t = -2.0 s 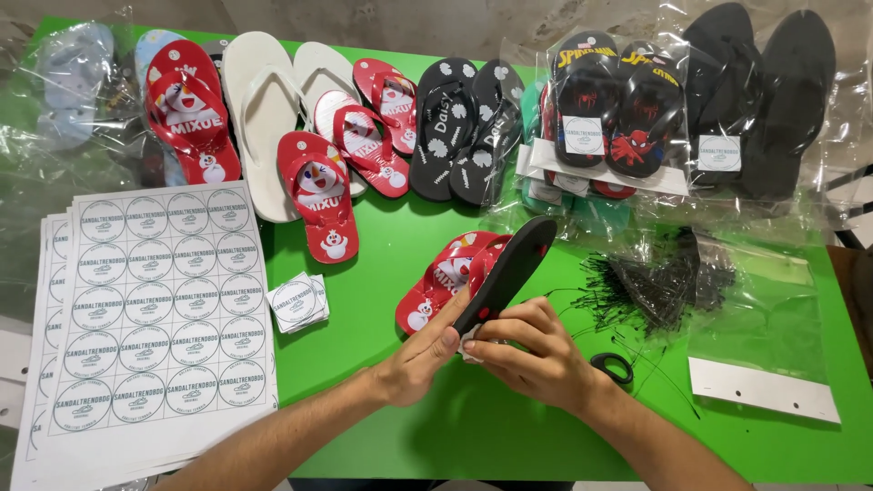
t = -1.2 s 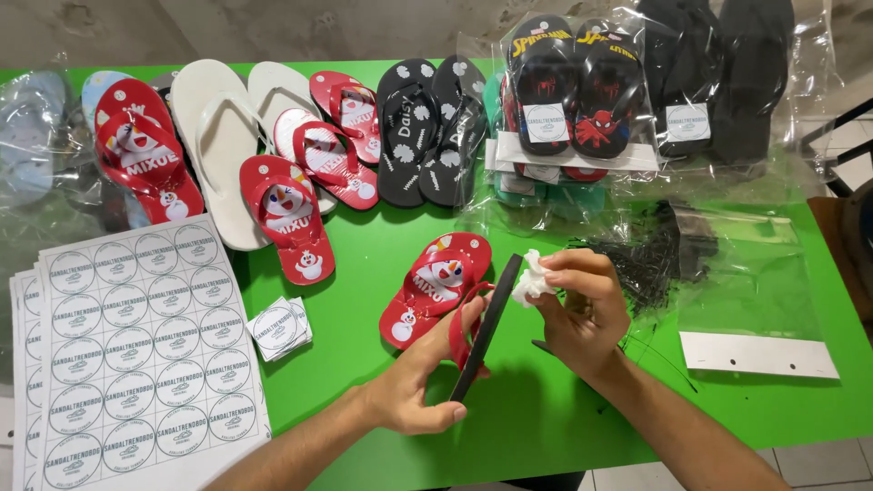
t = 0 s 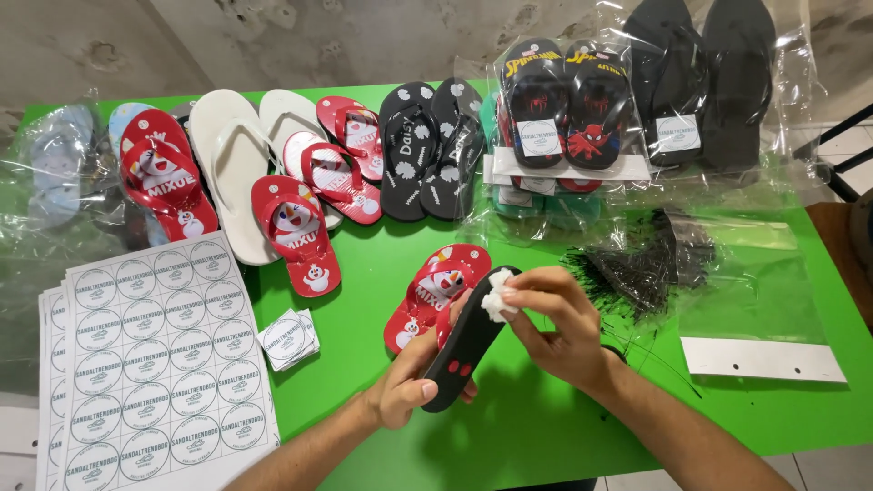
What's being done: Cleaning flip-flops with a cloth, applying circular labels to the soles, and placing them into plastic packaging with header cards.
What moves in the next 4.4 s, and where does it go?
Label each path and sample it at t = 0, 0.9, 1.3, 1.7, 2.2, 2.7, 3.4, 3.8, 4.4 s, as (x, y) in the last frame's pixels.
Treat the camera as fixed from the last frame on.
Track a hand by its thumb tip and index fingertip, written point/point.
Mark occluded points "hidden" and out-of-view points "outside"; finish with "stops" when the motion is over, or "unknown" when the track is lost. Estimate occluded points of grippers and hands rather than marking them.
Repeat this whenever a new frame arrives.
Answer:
crumpled white wiping cloth: (499, 295) (516, 278) (533, 271) (502, 306) (489, 312) (498, 297) (489, 296) (472, 334) (470, 354)
left hand: (438, 385)/(477, 303) (468, 416)/(476, 314) (476, 402)/(477, 309) (472, 402)/(477, 310) (469, 399)/(468, 299) (475, 408)/(475, 305) (479, 425)/(478, 307) (478, 412)/(467, 295) (474, 412)/(463, 295)
right hand: (506, 309)/(510, 296) (514, 291)/(516, 279) (540, 277)/(544, 263) (512, 316)/(502, 309) (501, 321)/(486, 319) (507, 308)/(498, 300) (491, 318)/(490, 297) (485, 349)/(467, 344) (486, 364)/(465, 368)

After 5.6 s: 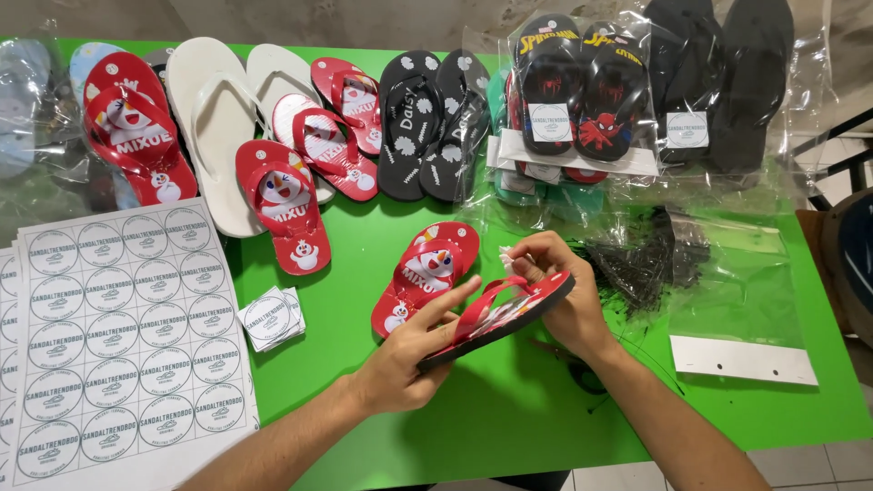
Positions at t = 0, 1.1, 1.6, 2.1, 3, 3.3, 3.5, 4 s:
red Mixue flip-flop: (498, 315) (477, 298) (472, 286) (479, 300) (460, 282) (460, 293) (463, 323) (468, 330)
crumpled white wiping cloth: (509, 258) (540, 262) (484, 308) (501, 282) (461, 328) (471, 355) (552, 278) (525, 271)
left hand: (444, 352)/(485, 314) (455, 338)/(464, 296) (441, 327)/(463, 275) (473, 357)/(477, 271) (441, 329)/(440, 254) (451, 341)/(452, 251) (440, 373)/(481, 311) (442, 315)/(490, 318)
right hand: (515, 260)/(509, 259) (553, 252)/(551, 251) (486, 317)/(478, 317) (490, 295)/(488, 296) (474, 333)/(461, 332) (486, 361)/(470, 370) (551, 281)/(547, 273) (529, 276)/(523, 272)

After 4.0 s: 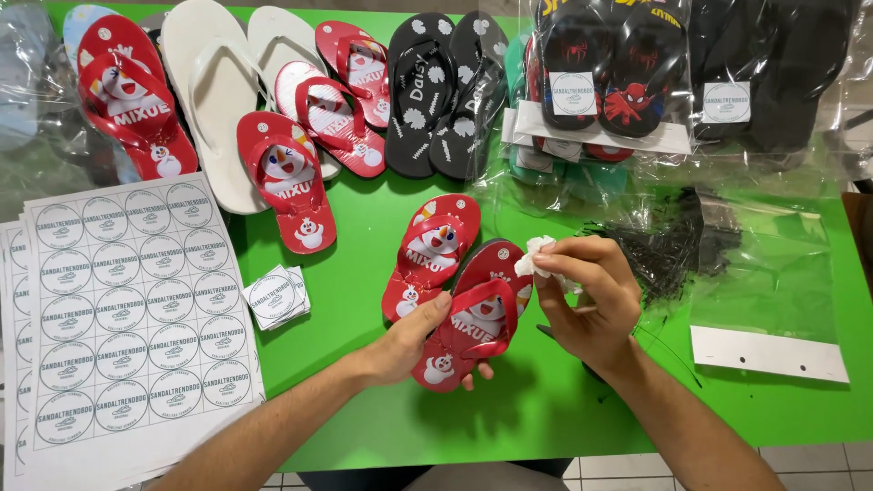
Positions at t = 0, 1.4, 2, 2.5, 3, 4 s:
red Mixue flip-flop: (476, 315) (460, 303) (463, 308) (462, 294) (460, 284) (448, 297)
crumpled white wiping cloth: (537, 258) (509, 270) (509, 267) (506, 284) (458, 333) (471, 344)
left hand: (449, 300)/(499, 303) (447, 306)/(470, 275) (435, 292)/(494, 311) (438, 297)/(471, 262) (441, 296)/(437, 238) (453, 337)/(459, 264)
right hand: (542, 263)/(536, 259) (520, 297)/(503, 287) (514, 285)/(498, 268) (514, 296)/(507, 292) (470, 337)/(453, 342) (483, 362)/(465, 360)

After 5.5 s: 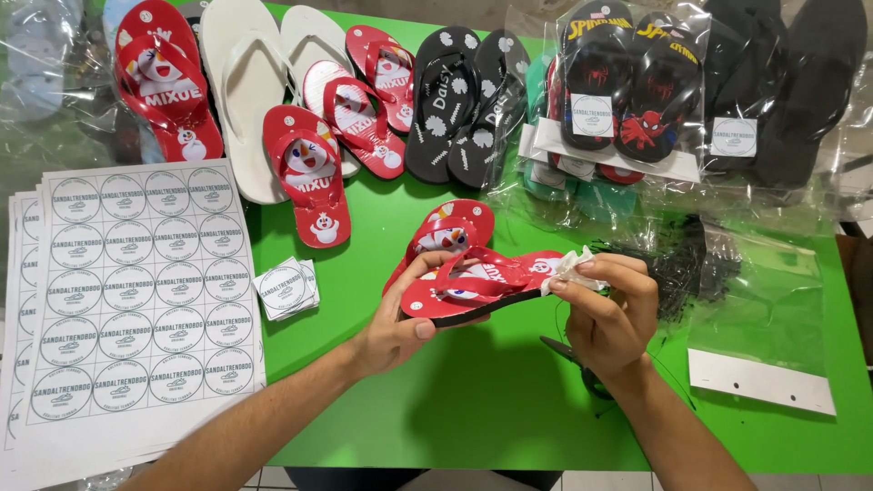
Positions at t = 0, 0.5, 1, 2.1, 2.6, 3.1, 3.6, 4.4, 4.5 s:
crumpled white wiping cloth: (567, 270) (589, 257) (568, 256) (502, 321) (499, 321) (555, 257) (498, 316) (499, 323) (506, 308)
left hand: (428, 332)/(457, 259) (450, 380)/(481, 261) (453, 374)/(474, 251) (464, 361)/(474, 247) (466, 378)/(477, 250) (462, 376)/(474, 250) (460, 359)/(472, 245) (468, 361)/(466, 244) (469, 363)/(467, 245)
right hand: (577, 279)/(554, 285) (589, 283)/(581, 273) (559, 266)/(574, 247) (511, 336)/(498, 335) (503, 333)/(488, 339) (553, 270)/(543, 263) (500, 347)/(489, 337) (502, 353)/(496, 342) (507, 327)/(505, 322)

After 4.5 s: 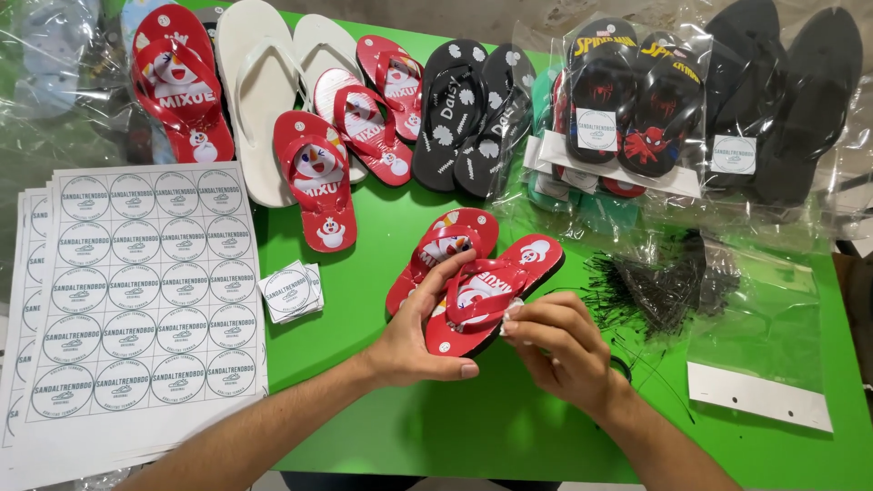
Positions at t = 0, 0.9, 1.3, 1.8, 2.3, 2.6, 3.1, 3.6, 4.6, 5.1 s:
red Mixue flip-flop: (491, 295) (493, 298) (495, 302) (489, 300) (485, 332) (516, 295) (530, 296) (510, 316) stops
red Mixue flip-flop: (438, 258) (438, 258) (438, 258) (438, 258) (438, 258) (438, 258) (446, 285) (449, 311) stops
crumpled white wiping cloth: (511, 315) (531, 295) (517, 316) (529, 325) (540, 333) (558, 335) hidden hidden (550, 274) (546, 242)
left hand: (475, 369)/(473, 252) (476, 388)/(479, 257) (474, 383)/(479, 254) (450, 354)/(459, 261) (446, 317)/(492, 281) (431, 280)/(449, 248) (425, 274)/(428, 235) (440, 302)/(427, 276) (452, 321)/(460, 251) (452, 320)/(460, 252)
right hand: (512, 334)/(511, 329) (532, 309)/(522, 309) (517, 337)/(508, 337) (583, 277)/(567, 269) (503, 336)/(508, 340) (539, 300)/(528, 313) (553, 317)/(561, 239) (515, 315)/(529, 251) (559, 264)/(557, 231) (577, 275)/(562, 267)

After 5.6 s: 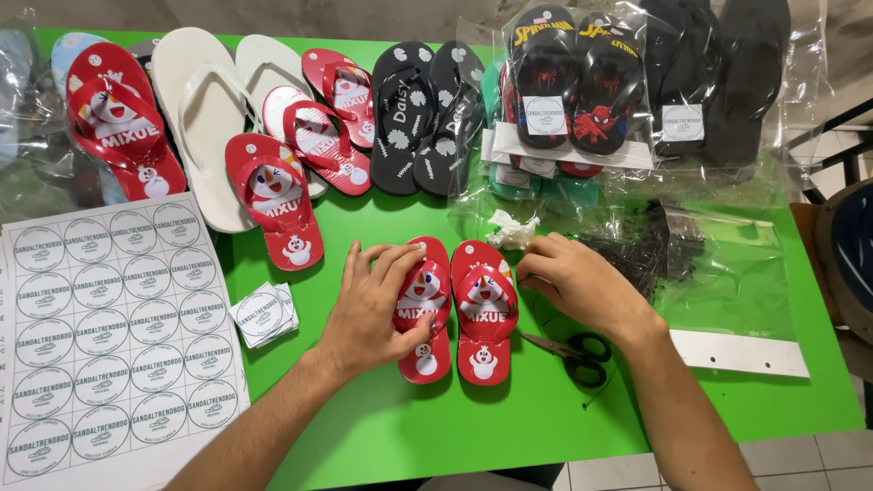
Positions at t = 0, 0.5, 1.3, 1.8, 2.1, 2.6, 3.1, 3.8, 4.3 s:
thin black loop fastener: hidden hidden hidden (548, 308) (541, 305) (524, 299) (498, 304) (479, 302) (456, 311)
right hand: (524, 283)/(531, 280) (530, 249)/(532, 244) (570, 302)/(583, 300) (567, 328)/(575, 326) (564, 312)/(567, 314) (540, 257)/(546, 261) (516, 281)/(524, 286) (489, 302)/(496, 300) (463, 313)/(458, 303)

